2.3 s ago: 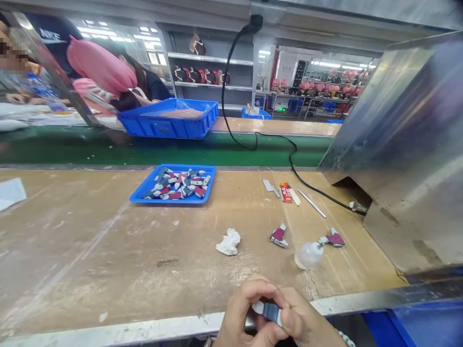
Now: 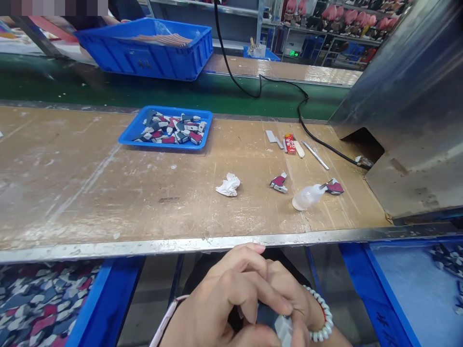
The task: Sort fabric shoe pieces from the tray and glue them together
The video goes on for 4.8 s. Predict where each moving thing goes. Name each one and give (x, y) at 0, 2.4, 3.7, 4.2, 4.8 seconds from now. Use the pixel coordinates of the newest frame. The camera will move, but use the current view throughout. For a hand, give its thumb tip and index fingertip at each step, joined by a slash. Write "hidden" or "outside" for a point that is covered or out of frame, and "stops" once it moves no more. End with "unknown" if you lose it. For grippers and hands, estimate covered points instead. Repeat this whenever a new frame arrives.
maroon, blue-gray and white fabric shoe piece: (279, 182) (279, 182) (268, 258) (250, 242) (248, 236)
left hand: outside/(251, 330) (254, 212)/(266, 205) unknown
right hand: outside/(261, 325) (321, 219)/(326, 219) (265, 270)/(266, 259) (246, 273)/(252, 250) (293, 201)/(313, 184)

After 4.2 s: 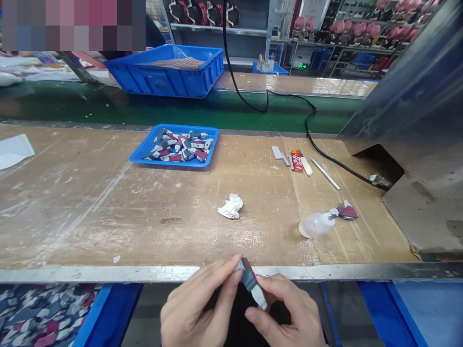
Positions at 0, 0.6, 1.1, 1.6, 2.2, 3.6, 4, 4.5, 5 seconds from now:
translucent glue bottle with needle tip: (316, 225) (317, 224) (315, 227) (318, 228) (319, 257) (317, 253) (321, 254) (320, 257) (314, 257)
maroon, blue-gray and white fabric shoe piece: (250, 281) (250, 268) (240, 246) (247, 241) (250, 247) (249, 251) (257, 254) (262, 250) (262, 248)
left hand: (231, 274)/(242, 262) (253, 282)/(253, 253) (239, 253)/(241, 243) (240, 250)/(247, 246) (240, 261)/(252, 261) (239, 266)/(251, 267) (244, 277)/(261, 265) (260, 261)/(261, 255) (255, 255)/(258, 253)
right hand: (246, 319)/(252, 291) (300, 228)/(322, 209) (304, 231)/(316, 219) (308, 236)/(318, 220) (320, 260)/(314, 246) (316, 254)/(312, 245) (317, 255)/(314, 245) (308, 253)/(310, 247) (292, 256)/(301, 246)

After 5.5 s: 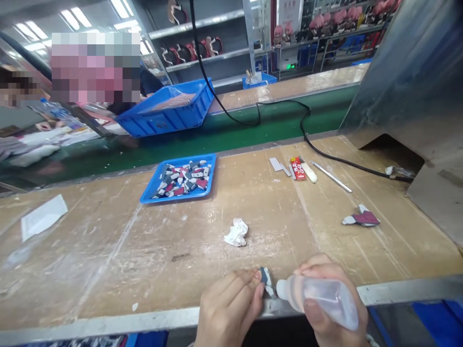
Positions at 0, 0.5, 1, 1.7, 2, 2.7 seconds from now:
translucent glue bottle with needle tip: (320, 299) (320, 294) (335, 258) (312, 258) stops
maroon, blue-gray and white fabric shoe piece: (265, 280) (266, 278) (267, 281) (279, 324) outside outside
left hand: (257, 288)/(267, 289) (256, 283)/(265, 289) (257, 286)/(266, 287) (284, 340)/(278, 313) outside outside
right hand: (305, 304)/(305, 281) (302, 304)/(306, 279) (323, 264)/(342, 253) (359, 308)/(351, 284) outside outside

